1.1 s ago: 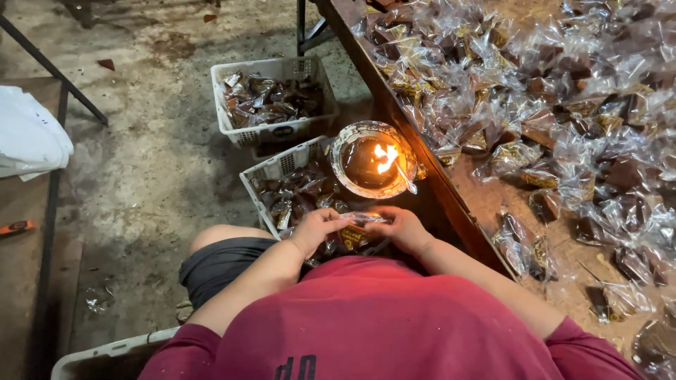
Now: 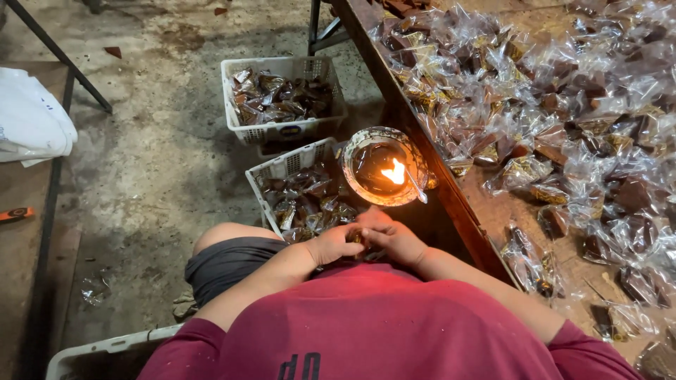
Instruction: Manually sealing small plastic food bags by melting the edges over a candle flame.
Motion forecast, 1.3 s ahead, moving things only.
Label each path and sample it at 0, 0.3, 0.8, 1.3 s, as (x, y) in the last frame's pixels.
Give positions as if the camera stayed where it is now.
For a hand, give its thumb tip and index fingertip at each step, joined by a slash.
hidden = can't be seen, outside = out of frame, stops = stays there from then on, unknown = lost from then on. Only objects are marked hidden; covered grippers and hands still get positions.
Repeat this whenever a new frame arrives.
small clear plastic bag of brown food: (362, 240) (353, 246) (400, 199) (371, 229)
left hand: (365, 248)/(368, 227) (361, 221)/(372, 219) (346, 212)/(349, 216) (359, 230)/(361, 226)
right hand: (362, 227)/(363, 223) (356, 239)/(358, 239) (398, 193)/(397, 200) (377, 214)/(383, 223)

